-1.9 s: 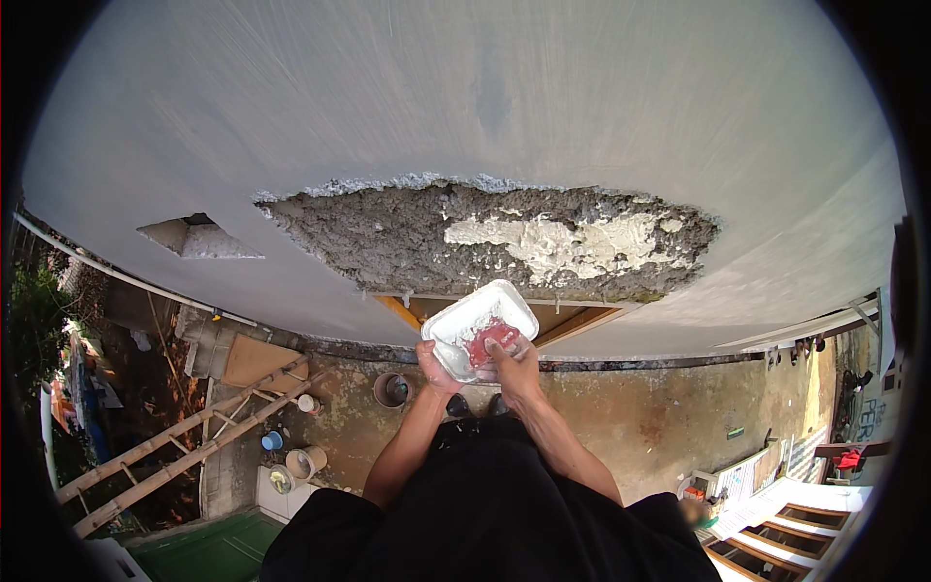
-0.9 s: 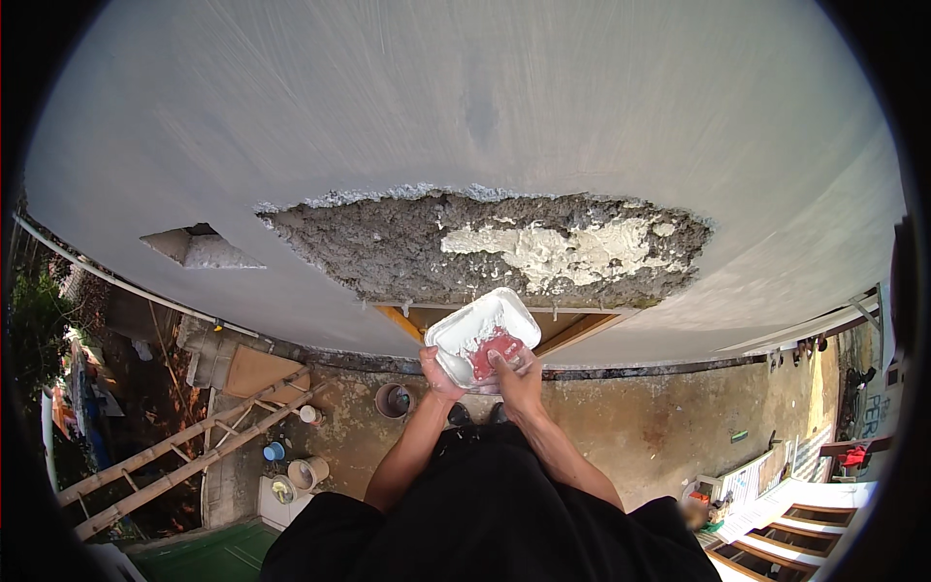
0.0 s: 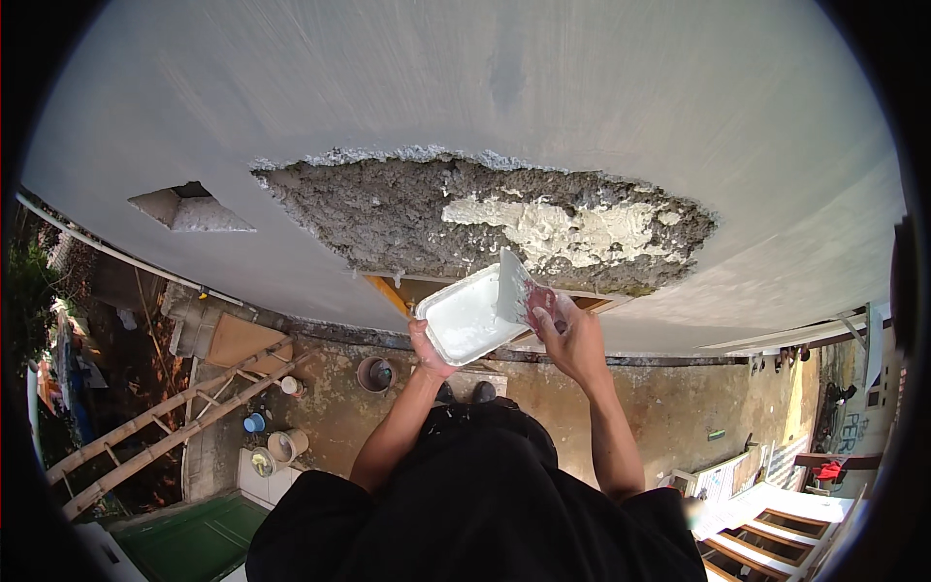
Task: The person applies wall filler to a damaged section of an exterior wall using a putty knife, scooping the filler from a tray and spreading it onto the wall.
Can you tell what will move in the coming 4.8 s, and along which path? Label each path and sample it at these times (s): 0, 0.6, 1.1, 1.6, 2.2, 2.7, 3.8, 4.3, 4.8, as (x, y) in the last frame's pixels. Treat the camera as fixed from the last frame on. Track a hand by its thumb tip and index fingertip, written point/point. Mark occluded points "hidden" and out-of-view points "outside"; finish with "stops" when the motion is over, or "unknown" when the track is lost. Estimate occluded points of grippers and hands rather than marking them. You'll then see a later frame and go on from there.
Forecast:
red-handled putty knife: (529, 298) (540, 300) (532, 320) (514, 331) (507, 330) (523, 333) (496, 326) (496, 327) (504, 330)
left hand: (422, 320)/(460, 290) (418, 323)/(454, 292) (421, 322)/(458, 291) (423, 321)/(467, 290) (430, 321)/(469, 292) (436, 325)/(480, 291) (439, 324)/(475, 299) stops
right hand: (542, 314)/(543, 302) (549, 317)/(553, 314) (539, 327)/(537, 324) (519, 336)/(519, 329) (515, 337)/(514, 328) (530, 336)/(528, 333) (500, 331)/(500, 321) (500, 332)/(501, 328) (508, 337)/(508, 330)

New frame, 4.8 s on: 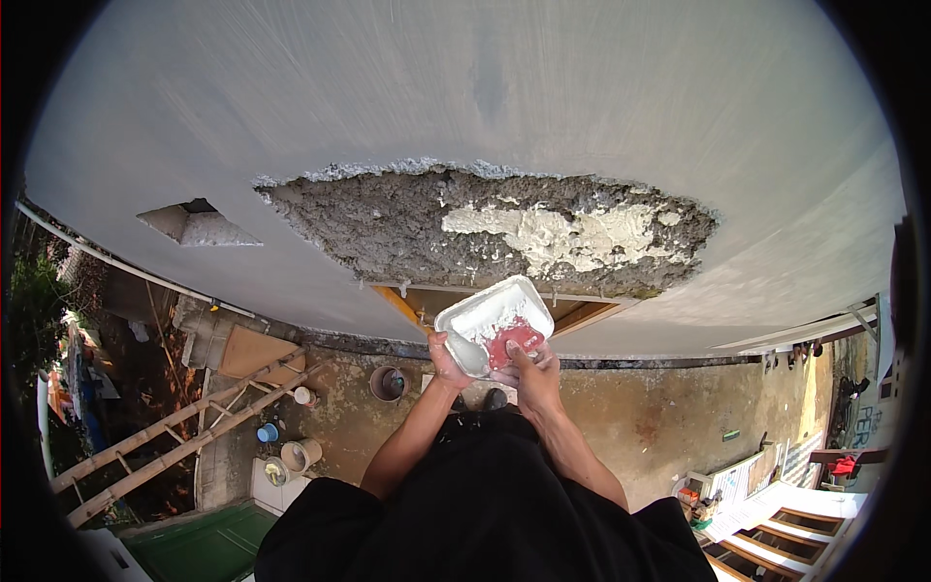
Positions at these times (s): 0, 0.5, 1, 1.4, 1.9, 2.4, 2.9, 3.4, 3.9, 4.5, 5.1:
red-handled putty knife: (506, 336) (522, 337) (536, 329) (521, 332) (503, 333) (521, 323) (521, 332) (514, 339) stops
right hand: (510, 343)/(510, 336) (528, 348)/(531, 340) (546, 333)/(544, 330) (526, 333)/(525, 327) (508, 336)/(507, 330) (525, 327)/(523, 325) (526, 334)/(525, 328) (519, 340)/(518, 335) (507, 336)/(511, 327) (510, 338)/(512, 332) (513, 342)/(513, 338)

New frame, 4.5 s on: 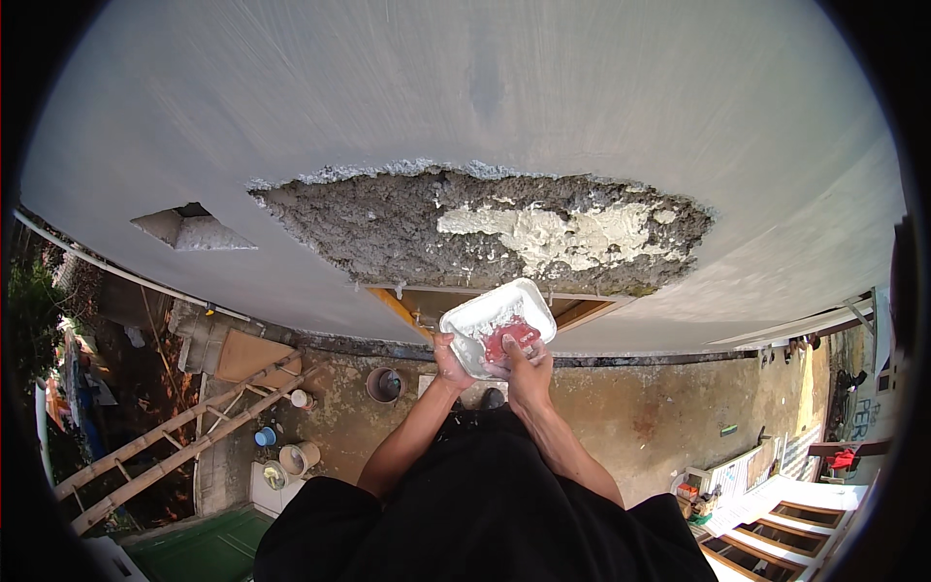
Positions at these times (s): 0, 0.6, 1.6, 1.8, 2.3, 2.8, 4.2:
red-handled putty knife: (503, 335) (505, 335) (516, 335) (521, 331) (528, 333) (505, 336) (512, 332)
right hand: (507, 338)/(509, 332) (510, 342)/(510, 338) (521, 342)/(520, 334) (527, 342)/(529, 329) (533, 334)/(533, 330) (509, 337)/(510, 331) (515, 340)/(515, 333)

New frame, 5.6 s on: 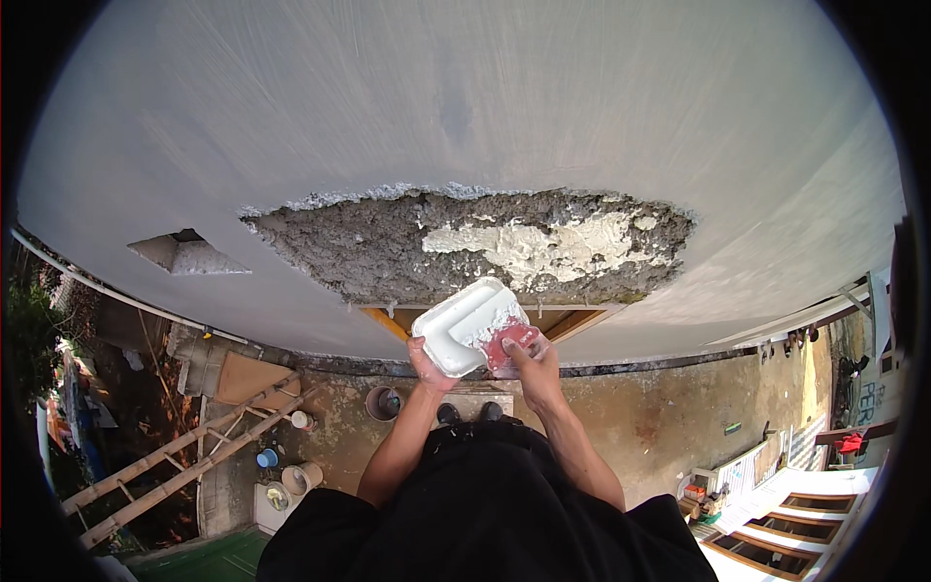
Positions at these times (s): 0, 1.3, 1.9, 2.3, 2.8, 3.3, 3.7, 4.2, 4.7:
red-handled putty knife: (502, 336) (503, 321) (529, 323) (528, 337) (502, 357) (511, 353) (501, 352) (490, 345) (489, 344)
right hand: (506, 340)/(505, 333) (512, 329)/(512, 318) (538, 336)/(544, 331) (533, 345)/(533, 340) (510, 362)/(508, 359) (518, 359)/(516, 355) (506, 356)/(507, 353) (491, 347)/(491, 340) (491, 347)/(491, 340)

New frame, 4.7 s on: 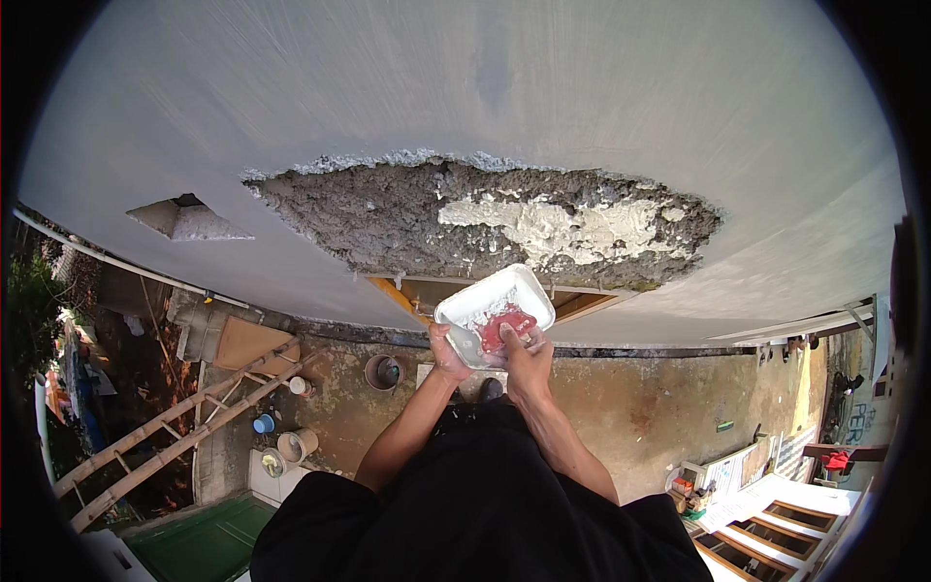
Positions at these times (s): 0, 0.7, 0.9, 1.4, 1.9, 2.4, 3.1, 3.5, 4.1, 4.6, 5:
red-handled putty knife: (502, 324) (531, 326) (534, 328) (527, 323) (523, 316) (515, 312) (532, 310) (517, 316) (514, 321) (530, 318) (511, 327)
right hand: (504, 328)/(504, 320) (542, 330)/(538, 324) (544, 332)/(540, 328) (533, 325)/(530, 319) (530, 314)/(529, 311) (517, 315)/(519, 314) (539, 307)/(534, 308) (525, 314)/(521, 312) (524, 323)/(523, 318) (538, 317)/(535, 316) (517, 326)/(517, 323)

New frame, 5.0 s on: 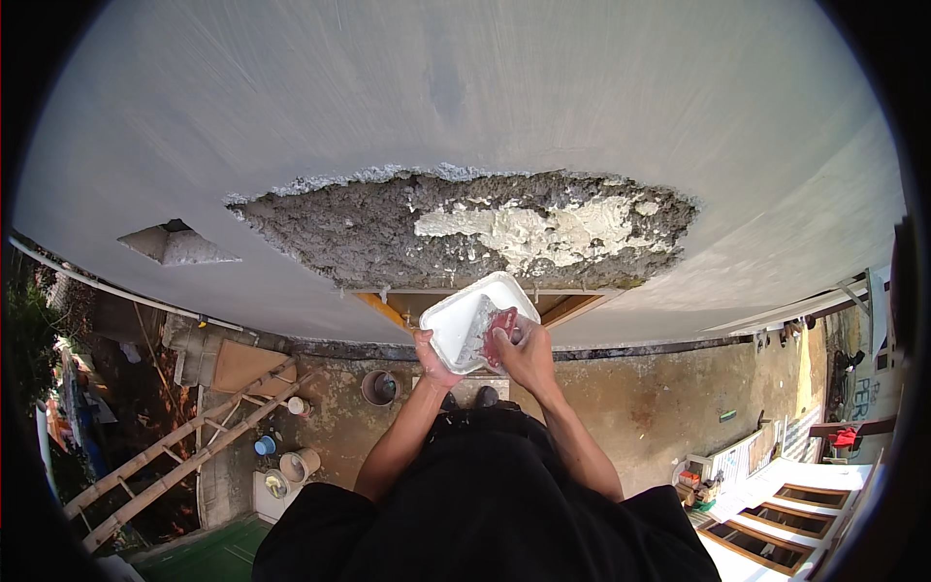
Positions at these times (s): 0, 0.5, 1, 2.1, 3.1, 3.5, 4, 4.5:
white plastic filler tray: (479, 323) (470, 320) (444, 322) (420, 331) (414, 326) (422, 325) (444, 320) (453, 318)
red-handled putty knife: (493, 332) (501, 326) (486, 267) (442, 271) (466, 246) (483, 274) (496, 330) (502, 317)
left hand: (429, 330)/(466, 298) (422, 330)/(459, 298) (400, 333)/(429, 303) (381, 339)/(408, 311) (370, 341)/(396, 310) (375, 339)/(406, 306) (398, 332)/(429, 299) (411, 327)/(452, 289)
right hand: (499, 330)/(499, 327) (505, 331)/(505, 326) (482, 269)/(481, 266) (438, 281)/(438, 278) (461, 252)/(464, 256) (485, 285)/(487, 280) (505, 334)/(504, 333) (513, 315)/(512, 316)

